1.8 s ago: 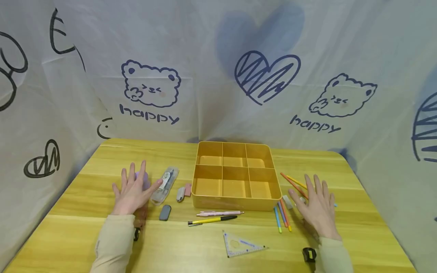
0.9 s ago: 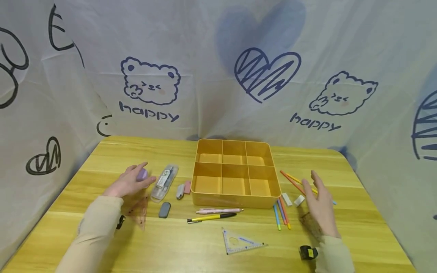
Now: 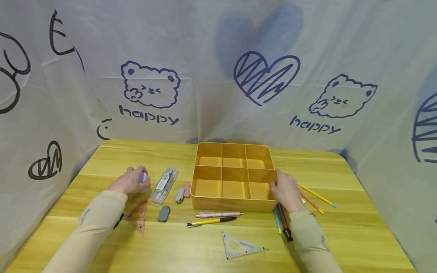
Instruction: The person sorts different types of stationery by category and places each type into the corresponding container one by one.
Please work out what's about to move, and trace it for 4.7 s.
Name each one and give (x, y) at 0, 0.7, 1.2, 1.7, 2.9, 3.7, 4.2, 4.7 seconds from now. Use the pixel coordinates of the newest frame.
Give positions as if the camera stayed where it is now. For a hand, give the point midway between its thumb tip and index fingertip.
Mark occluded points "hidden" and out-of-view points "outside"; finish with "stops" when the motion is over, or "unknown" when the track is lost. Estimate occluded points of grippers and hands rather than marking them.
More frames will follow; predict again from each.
purple cylindrical pencil sharpener: (143, 177) (156, 167) (198, 169) (209, 182) (209, 187) (206, 187) stops
left hand: (150, 179) (163, 167) (198, 162) (211, 175) (208, 181) (183, 169) (167, 178) (166, 180)

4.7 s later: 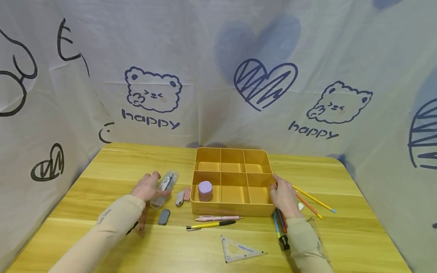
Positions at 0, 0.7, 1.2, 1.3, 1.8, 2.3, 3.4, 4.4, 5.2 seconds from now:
clear plastic compass case: (165, 188) (165, 188) (166, 188) (166, 188) (165, 186) (164, 175) (181, 157) (201, 160) (206, 165)
left hand: (167, 183) (167, 187) (166, 190) (167, 189) (165, 185) (164, 175) (178, 157) (198, 159) (204, 163)

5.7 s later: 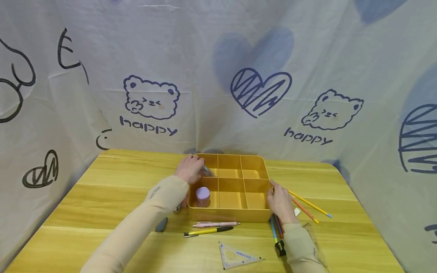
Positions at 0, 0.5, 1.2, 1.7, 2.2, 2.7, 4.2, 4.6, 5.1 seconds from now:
left hand: (203, 168) (202, 169) (203, 166) (190, 172) (192, 181) (194, 182) unknown
right hand: (265, 181) (265, 181) (266, 182) (265, 182) (265, 182) (265, 182) (312, 202) (313, 209) (315, 208)

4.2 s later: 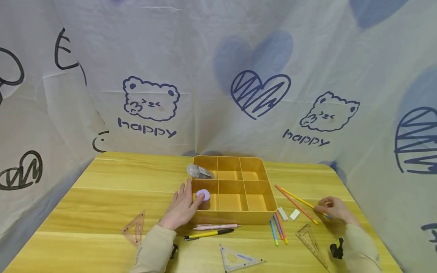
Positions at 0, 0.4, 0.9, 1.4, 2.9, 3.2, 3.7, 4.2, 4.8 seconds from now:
yellow pencil with blue cap: (305, 202) (305, 202) (307, 199) (313, 190) (265, 168) (257, 170) (248, 171) (243, 171) (239, 174)
right hand: (310, 202) (312, 209) (313, 208) (316, 202) (271, 171) (259, 171) (248, 170) (243, 171) (240, 175)

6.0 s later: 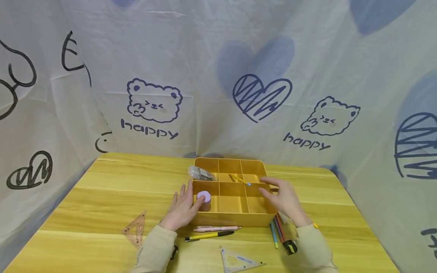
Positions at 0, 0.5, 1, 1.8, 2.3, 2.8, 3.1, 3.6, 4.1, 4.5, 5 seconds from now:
orange pencil with yellow cap: (314, 224) (314, 224) (314, 224) (297, 207) (299, 205) (301, 203) (302, 201) (304, 201) (305, 197) (305, 189) (301, 179)
right hand: (257, 181) (300, 204) (302, 215) stops

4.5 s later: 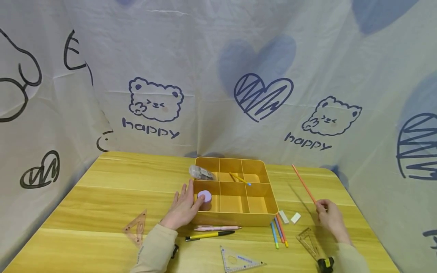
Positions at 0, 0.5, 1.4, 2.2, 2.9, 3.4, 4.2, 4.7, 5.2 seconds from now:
orange pencil with yellow cap: (307, 189) (302, 178) (267, 174) (248, 177) (242, 179) (241, 179) stops
right hand: (310, 200) (309, 186) (274, 177) (249, 178) (240, 179) (240, 180) (272, 194) (281, 213) (280, 224)

